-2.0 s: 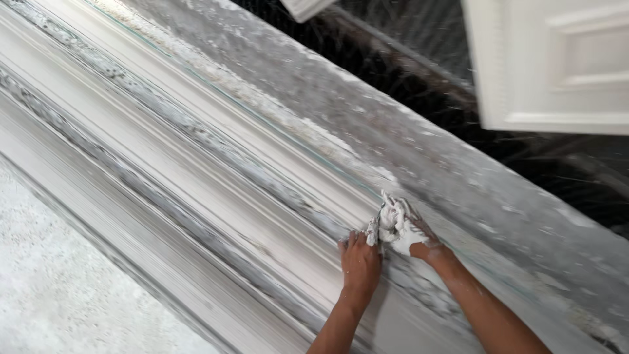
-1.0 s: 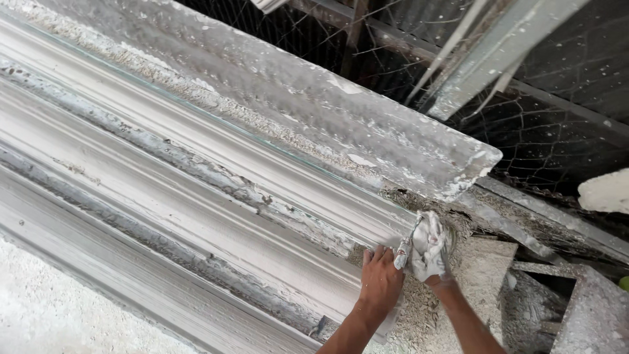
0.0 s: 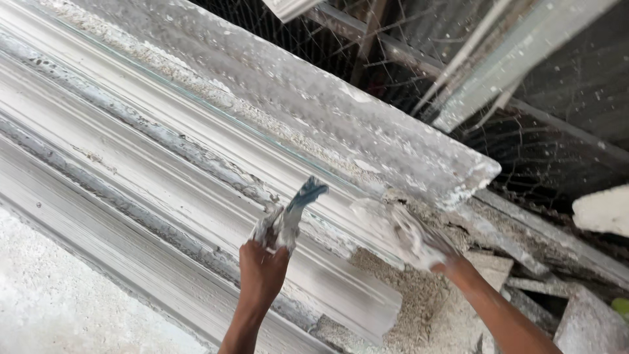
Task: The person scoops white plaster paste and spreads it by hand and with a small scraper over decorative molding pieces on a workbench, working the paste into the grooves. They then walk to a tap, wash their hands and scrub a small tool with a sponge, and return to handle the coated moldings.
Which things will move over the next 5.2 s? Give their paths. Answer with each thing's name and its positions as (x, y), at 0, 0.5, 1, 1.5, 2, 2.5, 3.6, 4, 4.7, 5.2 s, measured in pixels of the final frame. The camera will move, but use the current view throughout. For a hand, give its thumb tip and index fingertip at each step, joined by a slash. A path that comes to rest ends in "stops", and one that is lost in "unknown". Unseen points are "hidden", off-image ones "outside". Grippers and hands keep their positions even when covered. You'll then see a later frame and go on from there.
blue plaster-coated scraper: (298, 205) (237, 206) (79, 159) outside outside outside outside outside outside outside
left hand: (285, 243)/(288, 229) (216, 247)/(217, 222) (47, 204)/(56, 178) outside outside outside outside outside outside outside
right hand: (400, 243)/(403, 217) (293, 176)/(299, 143) (168, 106)/(176, 70) (59, 51)/(66, 12) outside outside outside outside outside outside

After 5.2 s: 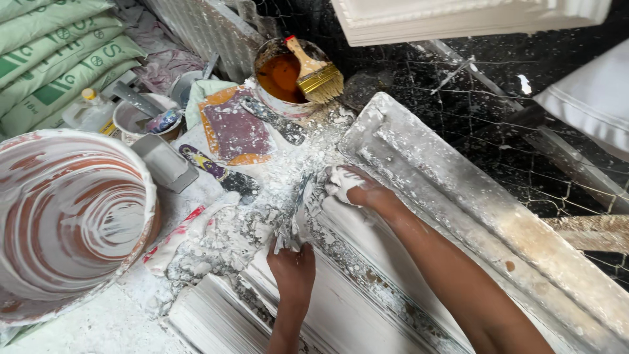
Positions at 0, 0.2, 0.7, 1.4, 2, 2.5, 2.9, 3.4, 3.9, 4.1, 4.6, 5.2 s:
blue plaster-coated scraper: (296, 208) (299, 212) (313, 213) (326, 204) (335, 208) (334, 208) (326, 207) (385, 252) (450, 309) (506, 353) outside outside
left hand: (305, 245)/(304, 264) (310, 251)/(296, 246) (320, 259)/(302, 250) (328, 240)/(322, 250) (336, 239)/(330, 239) (334, 238)/(326, 237) (328, 234)/(321, 229) (382, 290)/(375, 272) (450, 349)/(442, 334) outside outside outside
right hand: (327, 194)/(325, 174) (335, 189)/(331, 171) (367, 256)/(368, 237) (339, 243)/(343, 217) (348, 216)/(355, 187) (345, 215)/(353, 184) (337, 208)/(347, 174) (390, 262)/(405, 224) (465, 321)/(479, 284) outside/(529, 328) outside outside

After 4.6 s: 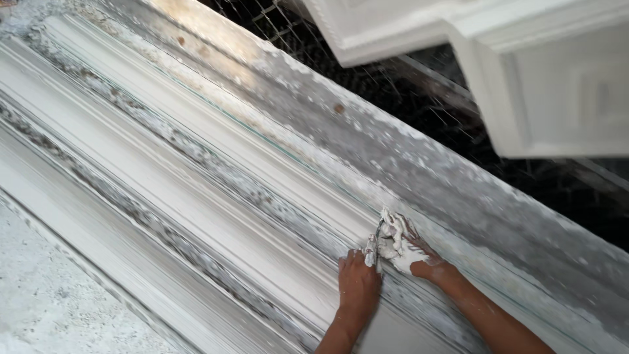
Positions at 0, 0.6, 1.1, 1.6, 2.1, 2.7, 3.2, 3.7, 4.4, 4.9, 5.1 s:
blue plaster-coated scraper: (376, 239) (529, 336) outside outside outside outside outside outside outside (148, 297) (90, 250)
left hand: (377, 275)/(371, 252) outside/(526, 351) outside outside outside outside outside outside outside outside/(155, 352) (92, 311)/(84, 318)
right hand: (389, 245)/(397, 214) (527, 336)/(525, 302) outside outside outside outside outside outside (398, 333)/(382, 298) (224, 213)/(219, 184) (178, 182)/(174, 155)

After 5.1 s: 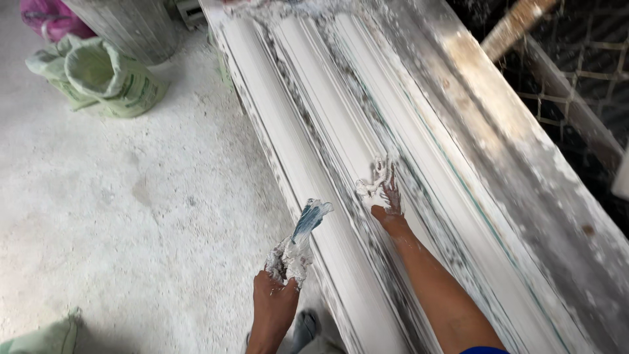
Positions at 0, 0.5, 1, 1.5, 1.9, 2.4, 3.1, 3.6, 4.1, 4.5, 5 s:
blue plaster-coated scraper: (306, 226) (304, 127) (292, 61) (355, 62) (357, 68) (356, 72) (364, 72) (332, 52) (342, 70) (349, 80) (343, 74)
left hand: (293, 277)/(283, 277) (284, 160)/(271, 158) (269, 91)/(259, 85) (348, 78)/(341, 81) (347, 84)/(344, 85) (348, 88)/(344, 86) (353, 94)/(343, 100) (323, 71)/(315, 77) (329, 90)/(321, 94) (336, 95)/(328, 100) (335, 86)/(329, 89)
right hand: (370, 195)/(375, 170) (330, 103)/(334, 85) (385, 37)/(405, 23) (373, 44)/(386, 22) (356, 73)/(369, 64) (355, 77)/(368, 74) (362, 61)/(386, 43) (368, 103)/(379, 91) (367, 112)/(379, 109) (361, 87)/(374, 77) (356, 73)/(369, 55)

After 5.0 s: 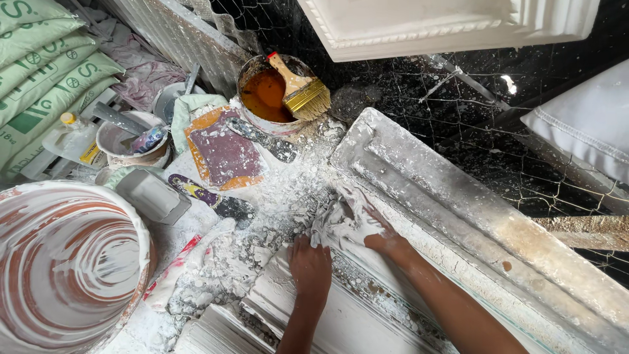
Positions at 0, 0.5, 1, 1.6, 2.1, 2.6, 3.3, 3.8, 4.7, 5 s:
blue plaster-coated scraper: (324, 222) (323, 220) (386, 263) (503, 346) outside outside outside outside outside outside
left hand: (326, 249)/(319, 251) (324, 248)/(315, 239) (387, 295)/(380, 281) outside outside outside outside outside outside outside
right hand: (348, 228)/(349, 194) (346, 229)/(347, 194) (410, 271)/(414, 238) (523, 346)/(530, 314) outside outside outside outside outside outside

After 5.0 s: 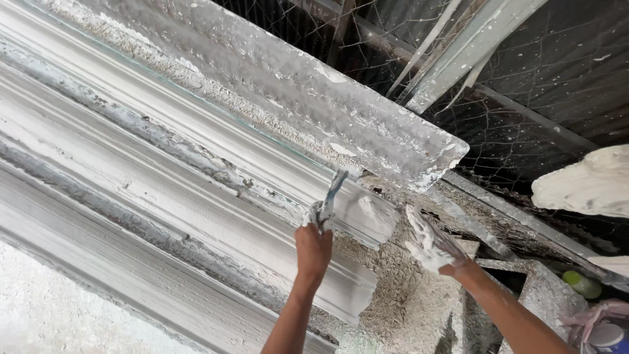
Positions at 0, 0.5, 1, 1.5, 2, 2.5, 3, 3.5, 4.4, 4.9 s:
blue plaster-coated scraper: (331, 197) (344, 216) (415, 271) (273, 229) (179, 243) (67, 212) outside outside outside outside
left hand: (327, 230)/(325, 236) (344, 235)/(341, 231) (401, 283)/(402, 281) (259, 279)/(263, 262) (177, 289)/(181, 292) (55, 259)/(56, 269) outside outside outside outside
right hand: (411, 242)/(408, 213) (365, 218)/(364, 190) (409, 265)/(400, 258) (358, 276)/(357, 245) (278, 249)/(278, 218) (101, 158)/(95, 120) outside outside outside outside

